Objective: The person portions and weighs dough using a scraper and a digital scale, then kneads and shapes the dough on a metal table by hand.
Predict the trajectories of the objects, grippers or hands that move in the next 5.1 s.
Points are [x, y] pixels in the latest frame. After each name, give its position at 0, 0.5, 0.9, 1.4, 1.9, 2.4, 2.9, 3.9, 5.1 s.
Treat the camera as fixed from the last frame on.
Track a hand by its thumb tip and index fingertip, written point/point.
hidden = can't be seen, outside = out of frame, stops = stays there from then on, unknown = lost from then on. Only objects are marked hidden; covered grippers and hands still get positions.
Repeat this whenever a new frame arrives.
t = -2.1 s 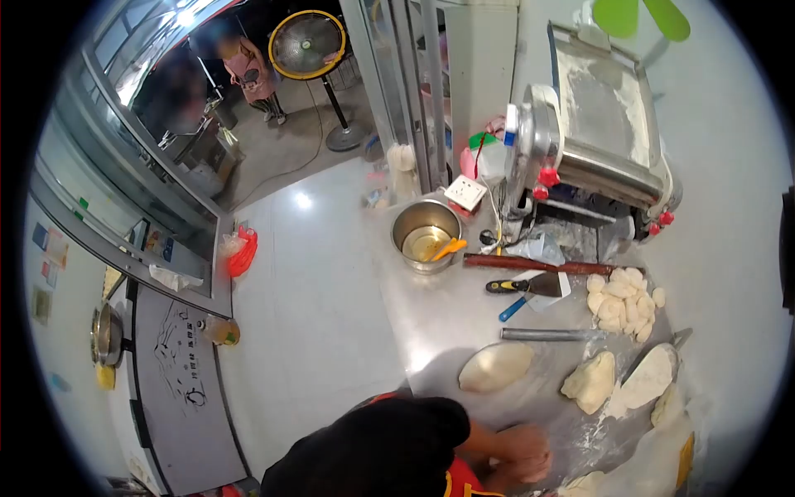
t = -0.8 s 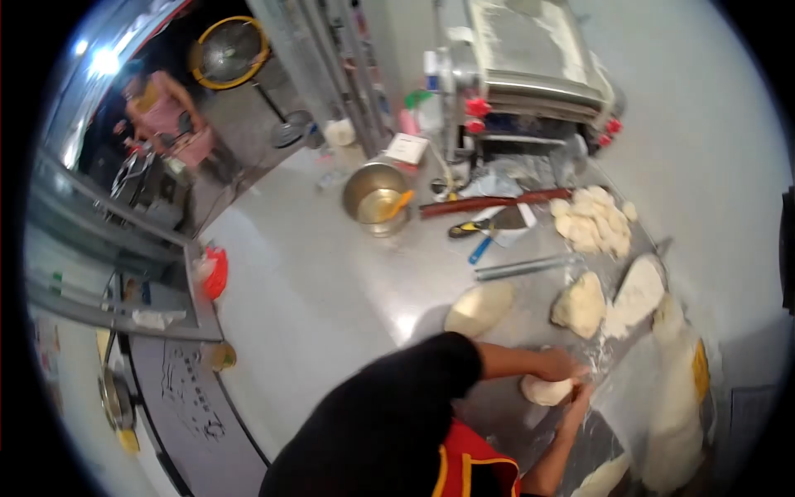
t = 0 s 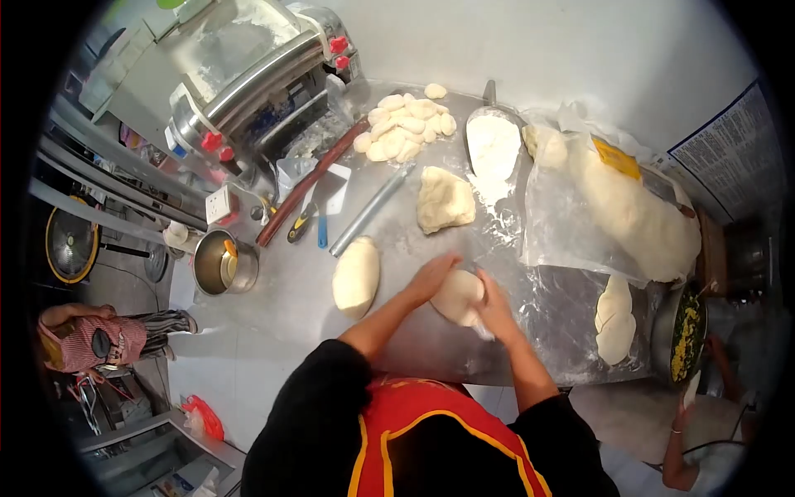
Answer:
smooth dough lump: [460, 298] [494, 240] [572, 190] [569, 190] stops
small wrinkled dough lump: [545, 145] [545, 145] [545, 145] [535, 142] [547, 169] [499, 303] [492, 327] [516, 305] [510, 271]
clear plastic sheet: [594, 209] [594, 209] [620, 205] [610, 220] stops
left hand: [453, 265]/[458, 263] [423, 273]/[417, 259] [423, 271]/[418, 257] [423, 271]/[419, 255] [423, 270]/[419, 256] [452, 288]/[446, 274] [488, 319]/[488, 302] [498, 291]/[497, 279] [505, 254]/[498, 241]
right hand: [468, 292]/[475, 269] [510, 231]/[498, 231] [566, 189]/[583, 190] [530, 157]/[544, 144] [553, 167]/[557, 159] [486, 316]/[506, 295] [496, 319]/[501, 310] [504, 294]/[513, 287] [525, 238]/[518, 239]

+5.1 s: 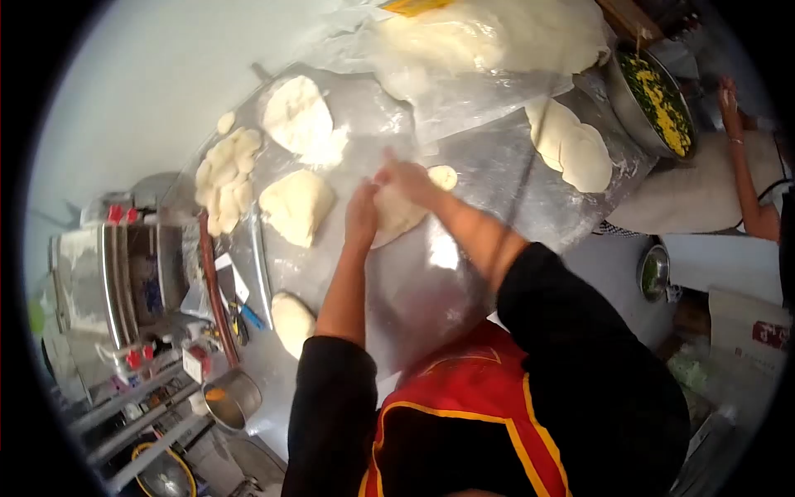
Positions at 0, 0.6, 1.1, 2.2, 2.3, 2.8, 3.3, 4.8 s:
small wrinkled dough lump: [405, 205] [409, 264] [417, 264] [409, 228] [415, 215] [401, 264] [409, 245] [342, 57]
left hand: [383, 197]/[371, 189] [381, 261]/[379, 242] [414, 271]/[409, 255] [374, 210]/[374, 208] [370, 197]/[370, 197] [387, 271]/[374, 259] [378, 233]/[377, 227] [344, 286]/[320, 277]
right hand: [386, 166]/[385, 170] [394, 257]/[401, 248] [406, 260]/[399, 249] [380, 208]/[385, 200] [379, 194]/[387, 192] [390, 269]/[387, 249] [380, 240]/[375, 224] [301, 239]/[264, 218]

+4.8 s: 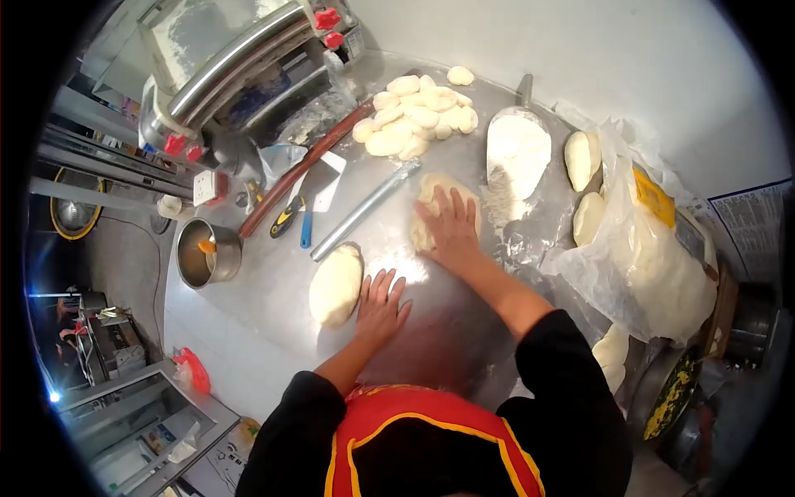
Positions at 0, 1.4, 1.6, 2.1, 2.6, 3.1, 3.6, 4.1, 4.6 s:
large squarish dough lump: [445, 214] [472, 341] [453, 353] [474, 317] [478, 315] [465, 302] [467, 330] [459, 354] [476, 326]
left hand: [408, 305]/[402, 280] [462, 345]/[464, 338] [446, 365]/[449, 352] [474, 298]/[470, 289] [449, 306]/[445, 289] [454, 302]/[444, 279] [457, 379]/[470, 365] [476, 327]/[478, 321] [490, 295]/[491, 280]
right hand: [423, 242]/[425, 200] [481, 328]/[483, 321] [448, 330]/[466, 320] [467, 299]/[474, 299] [454, 300]/[463, 302] [507, 310]/[509, 299] [508, 305]/[500, 299] [478, 352]/[479, 340] [500, 298]/[504, 294]

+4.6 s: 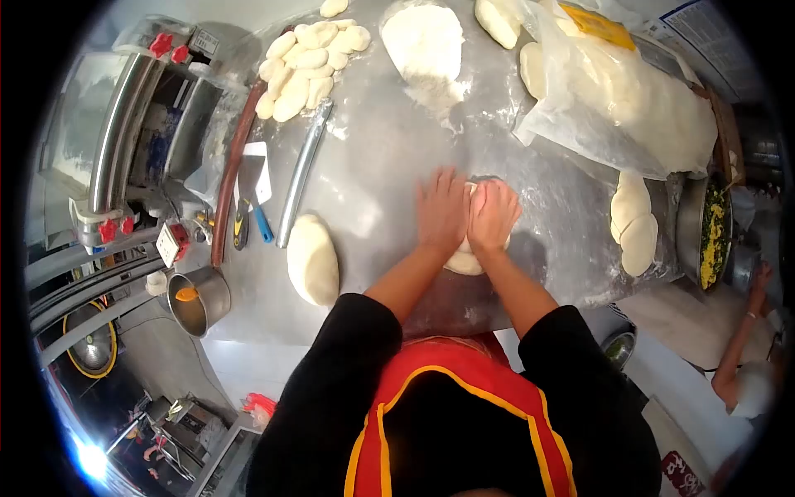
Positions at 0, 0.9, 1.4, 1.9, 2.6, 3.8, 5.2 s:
large squarish dough lump: [472, 231] [466, 217] [461, 253] [470, 202] [469, 237] [459, 290] [457, 236]
left hand: [467, 191]/[460, 175] [477, 185]/[468, 180] [474, 263]/[470, 245] [480, 180]/[471, 175] [479, 205]/[471, 195] [461, 274]/[459, 258] [458, 218]/[452, 202]
right hand: [479, 190]/[482, 184] [484, 186]/[488, 182] [475, 264]/[481, 245] [494, 175]/[492, 175] [484, 209]/[488, 202] [466, 278]/[470, 262] [460, 213]/[463, 204]

